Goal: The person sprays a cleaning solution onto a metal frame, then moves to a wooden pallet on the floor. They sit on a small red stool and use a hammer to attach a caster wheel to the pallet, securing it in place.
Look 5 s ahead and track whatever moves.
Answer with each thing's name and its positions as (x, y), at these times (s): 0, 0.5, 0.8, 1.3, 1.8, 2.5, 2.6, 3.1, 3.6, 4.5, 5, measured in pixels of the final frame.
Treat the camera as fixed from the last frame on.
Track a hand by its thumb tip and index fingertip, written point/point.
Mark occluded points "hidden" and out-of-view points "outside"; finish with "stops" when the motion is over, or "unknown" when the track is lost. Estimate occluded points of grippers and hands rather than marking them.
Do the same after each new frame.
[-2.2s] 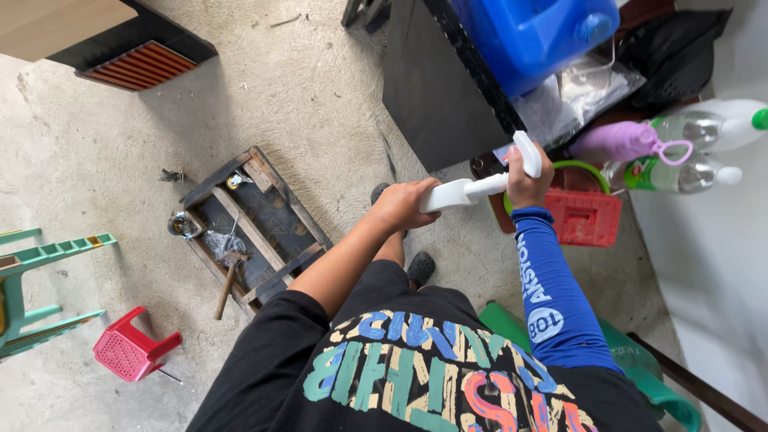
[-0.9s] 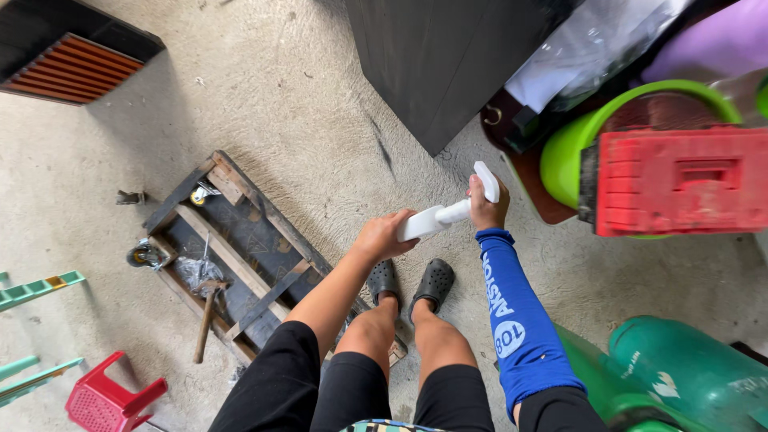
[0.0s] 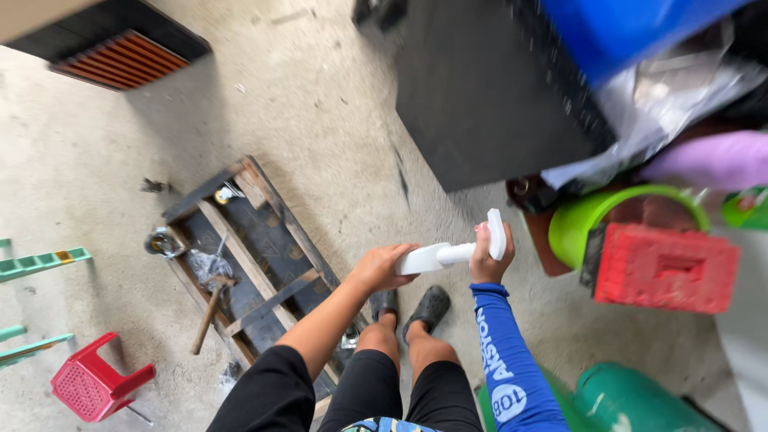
white spray bottle: (444, 254) (368, 112) (363, 67) (346, 34) outside (331, 22) (333, 35) (332, 69) (324, 47) outside outside
left hand: (415, 277)/(419, 248) (339, 157)/(336, 113) (319, 99)/(331, 57) (295, 31)/(331, 3) outside (310, 6)/(340, 6) (310, 18)/(339, 20) (319, 60)/(343, 63) (311, 37)/(336, 41) outside outside
right hand: (485, 227)/(483, 227) (418, 43)/(430, 59) (424, 13)/(434, 30) (414, 35)/(416, 48) (372, 28)/(370, 42) (375, 50)/(367, 63) (371, 56)/(365, 67) (367, 88)/(367, 96) (344, 73)/(346, 79) outside outside

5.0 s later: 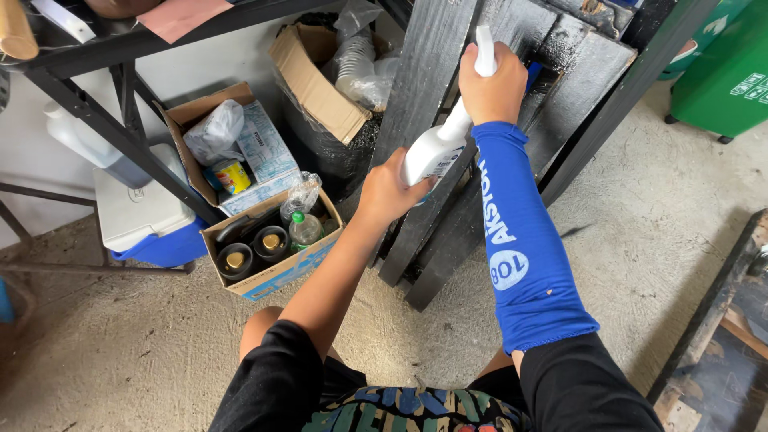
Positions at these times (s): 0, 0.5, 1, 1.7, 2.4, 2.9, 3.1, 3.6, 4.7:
white spray bottle: (448, 137) (493, 124) (542, 200) (479, 322) (412, 366) (395, 356) (385, 344) (375, 324) (413, 242)
left hand: (433, 181)/(412, 158) (474, 173)/(454, 141) (513, 241)/(501, 204) (463, 348)/(456, 320) (399, 392)/(393, 368) (390, 382)/(382, 362) (385, 370)/(370, 350) (380, 346)/(364, 332) (414, 271)/(396, 252)
right hand: (472, 45)/(480, 59) (542, 19)/(545, 21) (610, 123)/(613, 116) (510, 283)/(504, 277) (424, 325)/(429, 328) (400, 313)/(408, 311) (381, 304)/(391, 301) (363, 288)/(372, 282) (411, 197)/(423, 195)

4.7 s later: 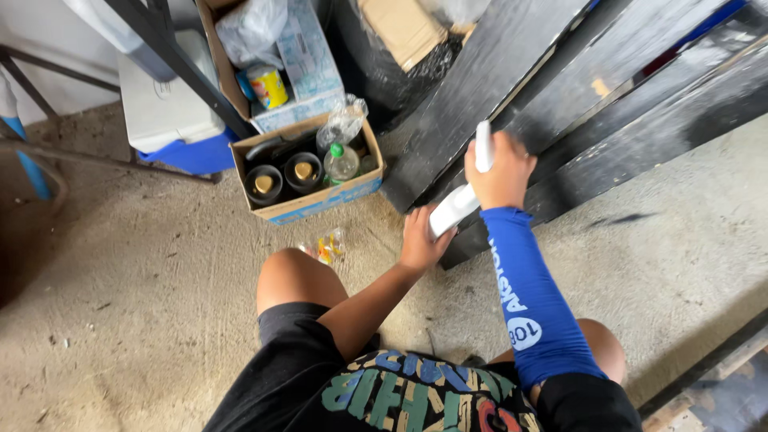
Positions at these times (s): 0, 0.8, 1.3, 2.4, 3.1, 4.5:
white spray bottle: (461, 199) (517, 55) (535, 51) (492, 22) (618, 92) (523, 263)
left hand: (453, 229)/(439, 205) (498, 109)/(475, 72) (486, 103)/(486, 40) (449, 73)/(446, 2) (551, 128)/(568, 73) (488, 281)/(492, 250)
right hand: (473, 147)/(488, 147) outside outside outside outside/(766, 28) (570, 229)/(563, 226)

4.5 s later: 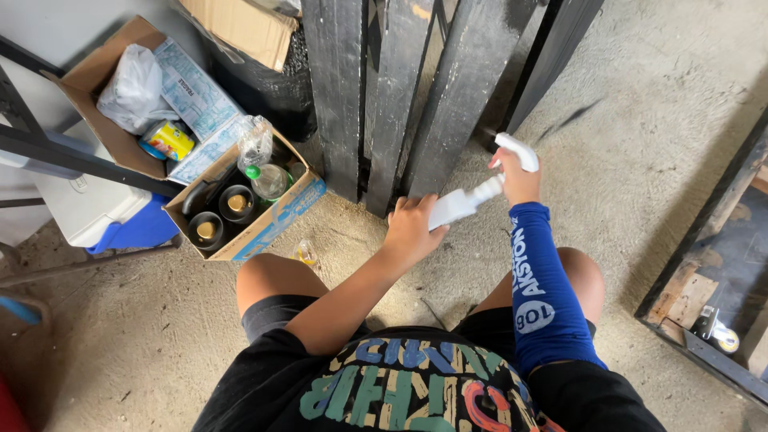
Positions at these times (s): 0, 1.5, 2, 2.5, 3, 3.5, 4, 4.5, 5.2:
white spray bottle: (470, 199) (488, 220) (444, 172) (395, 168) (329, 193) (281, 183) (97, 202) (64, 195) hidden
left hand: (444, 230)/(435, 200) (460, 252)/(455, 219) (434, 212)/(415, 181) (390, 213)/(381, 184) (342, 234)/(327, 211) (305, 221)/(272, 213) (133, 218)/(98, 229) (106, 198)/(57, 232) (462, 183)/(506, 204)
right hand: (502, 149)/(495, 148) (566, 172)/(522, 178) (483, 139)/(472, 118) (407, 130)/(388, 113) (326, 156)/(313, 146) (268, 163)/(262, 147) (378, 217)/(374, 195) (418, 249)/(416, 219) (445, 251)/(459, 203)

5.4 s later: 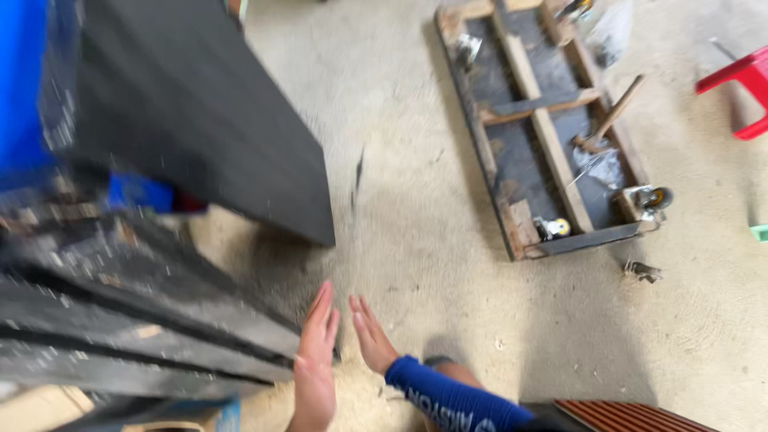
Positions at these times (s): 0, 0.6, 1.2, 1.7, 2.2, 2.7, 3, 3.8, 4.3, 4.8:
small red plastic stool: hidden outside outside outside outside outside outside (756, 99) (532, 120) (439, 127)
left hand: (300, 354)/(323, 294) (618, 293)/(642, 218) outside/(723, 59) outside outside outside/(747, 87) (723, 96)/(710, 108) (635, 133)/(626, 147) (526, 112)/(507, 127) (425, 151)/(425, 192)
right hand: (354, 318)/(349, 289) outside/(735, 127) outside outside outside outside outside/(754, 135) outside (596, 82)/(585, 94) (637, 154)/(630, 164)

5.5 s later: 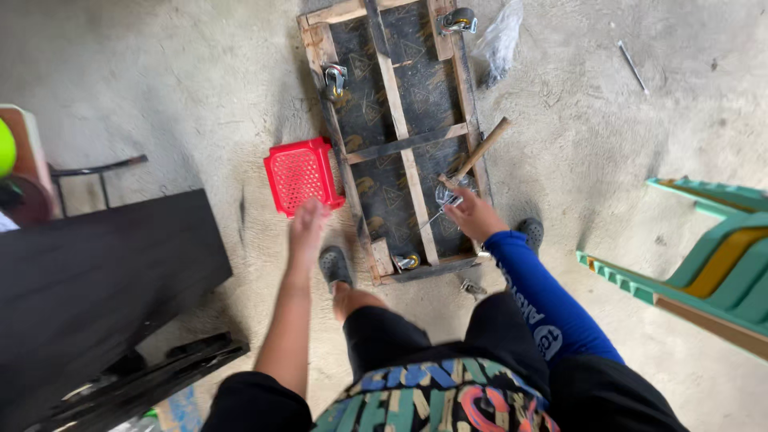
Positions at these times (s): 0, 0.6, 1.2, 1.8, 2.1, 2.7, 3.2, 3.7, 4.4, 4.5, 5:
thin black stick in clear wrapper: (632, 67) (632, 67) (632, 67) (632, 67) (626, 58) (647, 27) outside outside hidden hidden outside
left hand: (319, 201)/(317, 197) (614, 132)/(600, 127) (686, 19)/(667, 26) (650, 22)/(633, 25) (610, 46)/(595, 50) (650, 7)/(634, 13) outside unknown
right hand: (446, 204)/(456, 187) (760, 130)/(767, 116) outside (653, 45)/(653, 49) (630, 45)/(633, 43) (655, 4)/(656, 6) outside outside outside outside outside

